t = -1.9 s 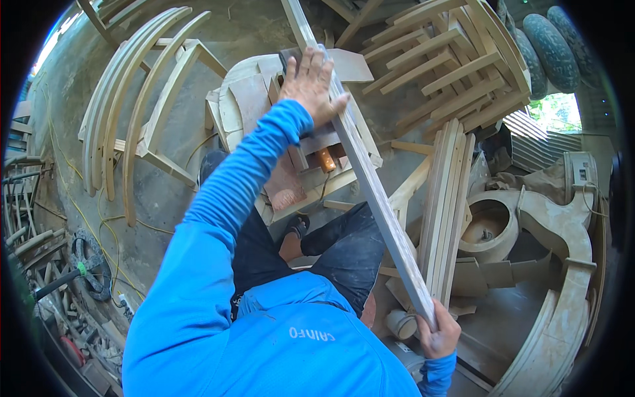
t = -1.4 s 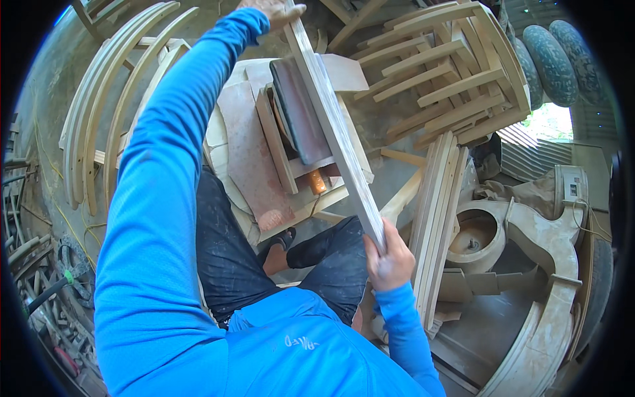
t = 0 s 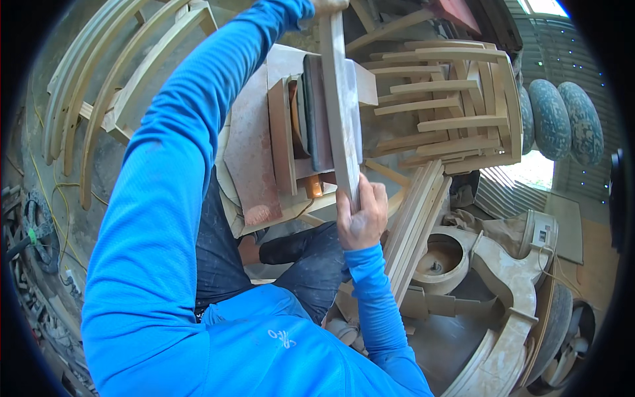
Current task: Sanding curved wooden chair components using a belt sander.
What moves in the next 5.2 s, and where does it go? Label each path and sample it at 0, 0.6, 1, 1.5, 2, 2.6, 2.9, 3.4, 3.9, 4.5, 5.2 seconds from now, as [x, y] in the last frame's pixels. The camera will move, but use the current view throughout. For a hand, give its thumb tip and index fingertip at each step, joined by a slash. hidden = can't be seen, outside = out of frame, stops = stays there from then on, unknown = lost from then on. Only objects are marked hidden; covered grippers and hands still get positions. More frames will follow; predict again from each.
long curved wooden chair rail: [337, 84] [333, 35] [343, 117] [378, 268] [353, 166] [342, 87] [338, 58] [338, 25] [339, 31] [345, 117] [343, 70]
left hand: [346, 4]/outside outside [347, 31]/outside [384, 243]/[377, 193] [353, 102]/[352, 61] [348, 7]/outside outside outside outside [351, 100]/[346, 56] [353, 48]/[340, 7]
right hand: [343, 193]/[358, 174] [333, 104]/[354, 90] [351, 239]/[367, 222] [411, 393]/[422, 378] [375, 310]/[388, 292] [352, 204]/[367, 180] [344, 157]/[359, 132] [335, 84]/[354, 68] [330, 90]/[354, 76] [348, 241]/[361, 222] [350, 182]/[362, 160]

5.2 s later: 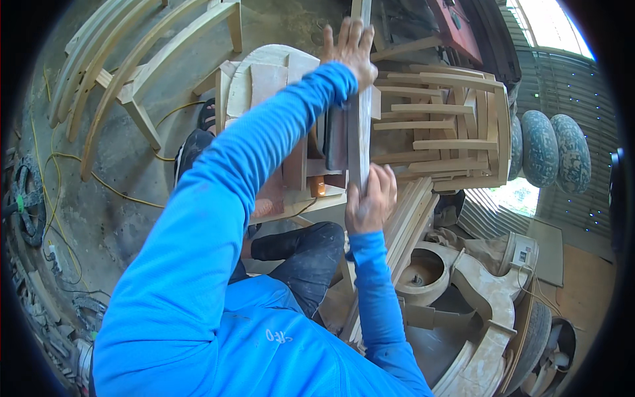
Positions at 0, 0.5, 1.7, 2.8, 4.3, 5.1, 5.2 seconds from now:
long curved wooden chair rail: [361, 84] [358, 48] [362, 182] [399, 35] [466, 265] [464, 236] [450, 236]
left hand: [371, 66]/[365, 27] [373, 8]/outside [371, 172]/[373, 128] outside [481, 292]/[483, 285] [469, 257]/[472, 251] [454, 257]/[457, 252]
right hand: [354, 185]/[368, 166] [348, 99]/[367, 86] [362, 286]/[373, 267] [363, 80]/[388, 71] [393, 165]/[410, 165] [364, 173]/[374, 158] [337, 265]/[338, 251]

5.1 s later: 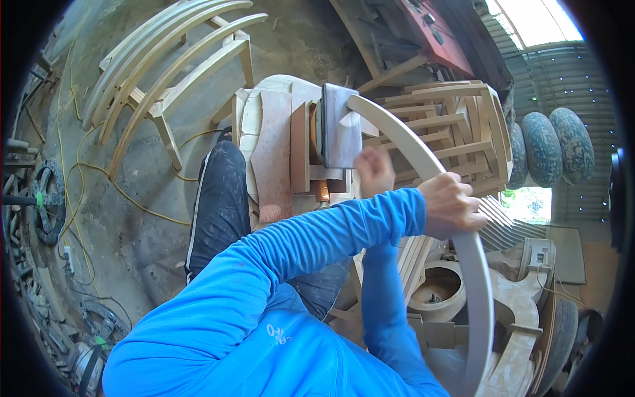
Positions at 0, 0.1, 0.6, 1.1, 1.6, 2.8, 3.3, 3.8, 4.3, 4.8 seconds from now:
long curved wooden chair rail: [456, 206] [444, 211] [389, 263] [391, 220] [366, 214] [355, 141] [365, 226] [448, 257] [397, 199] [359, 180]
left hand: [466, 227]/[467, 218] [453, 232]/[454, 225] [394, 295]/[406, 290] [389, 172]/[379, 146] [377, 191]/[372, 164] [346, 78]/[341, 63] [374, 184]/[370, 151] [422, 194]/[399, 177] [393, 149]/[381, 129] [364, 132]/[357, 99]
right hand: [357, 166]/[365, 153] [339, 253]/[339, 238] [368, 369]/[382, 360] [374, 342]/[387, 341] [345, 328]/[356, 325] [349, 247]/[365, 241] [346, 335]/[358, 329] [459, 391]/[471, 373] [388, 334]/[403, 331] [342, 289]/[359, 276]

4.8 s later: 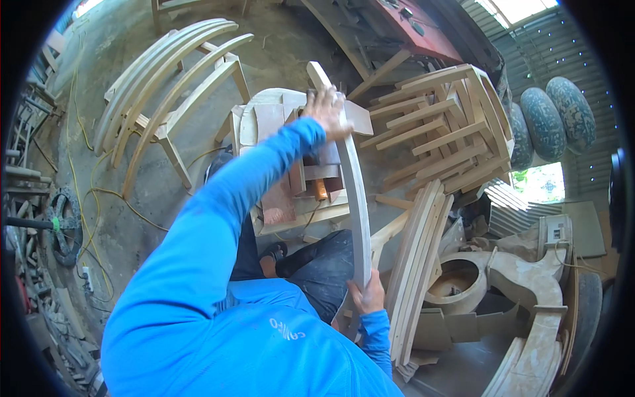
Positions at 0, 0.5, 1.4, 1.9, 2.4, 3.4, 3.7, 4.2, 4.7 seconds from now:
long curved wooden chair rail: [352, 174] [355, 180] [356, 175] [346, 149] [342, 109] [340, 136] [356, 183] [375, 198] [360, 136]
left hand: [351, 128]/[341, 98] [355, 146]/[346, 113] [360, 148]/[348, 112] [336, 95]/[323, 73] [307, 58]/[297, 47] [322, 72]/[314, 53] [348, 118]/[336, 89] [367, 142]/[351, 108] [298, 69]/[301, 65]
right hand: [349, 284]/[366, 269] [353, 289]/[367, 275] [356, 288]/[369, 272] [362, 258]/[376, 237] [357, 194]/[366, 175] [353, 242]/[363, 227] [357, 334]/[371, 323] [380, 359]/[393, 350] [385, 248]/[397, 229]

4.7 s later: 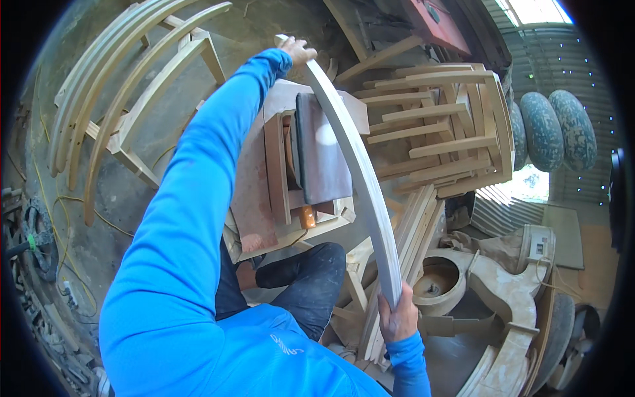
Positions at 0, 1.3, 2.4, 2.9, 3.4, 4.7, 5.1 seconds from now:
long curved wooden chair rail: [354, 154] [369, 253] [302, 77] [274, 48] [330, 122] [343, 98] [327, 163]
left hand: [275, 50]/[280, 44] [379, 231]/[369, 182] [278, 29]/[274, 15] outside [337, 78]/[339, 40] [367, 40]/[375, 4] [338, 146]/[341, 112]
right hand: [375, 293]/[391, 275] [365, 365]/[383, 355] [320, 158]/[329, 137] [277, 98]/[290, 78] [316, 206]/[337, 192] [321, 173]/[343, 158] [308, 253]/[324, 243]

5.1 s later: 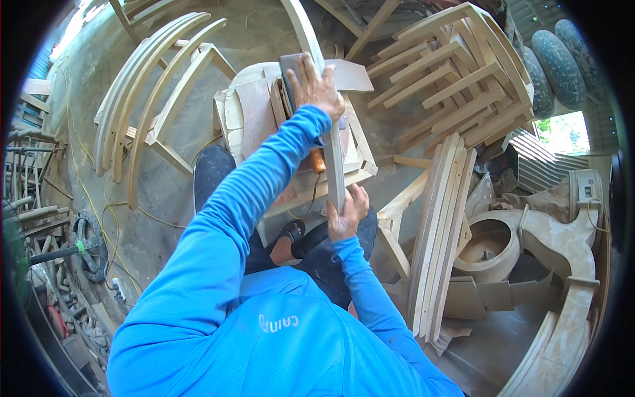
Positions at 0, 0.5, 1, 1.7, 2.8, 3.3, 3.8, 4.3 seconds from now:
long curved wooden chair rail: [326, 109] [347, 143] [368, 159] [299, 43] [403, 211] [406, 200] [349, 72] [361, 140]
left hand: [334, 94]/[328, 66] [364, 173]/[351, 133] [375, 171]/[366, 138] [280, 101]/[267, 78] [399, 224]/[407, 215] [401, 204]/[408, 192] [345, 110]/[340, 57] [344, 132]/[358, 103]
right hand: [328, 201]/[342, 189] [362, 273]/[374, 260] [421, 334]/[427, 330] [353, 101]/[353, 78] [504, 346]/[512, 332] [545, 357]/[552, 343] [426, 89]/[441, 89] [475, 266]/[497, 254]

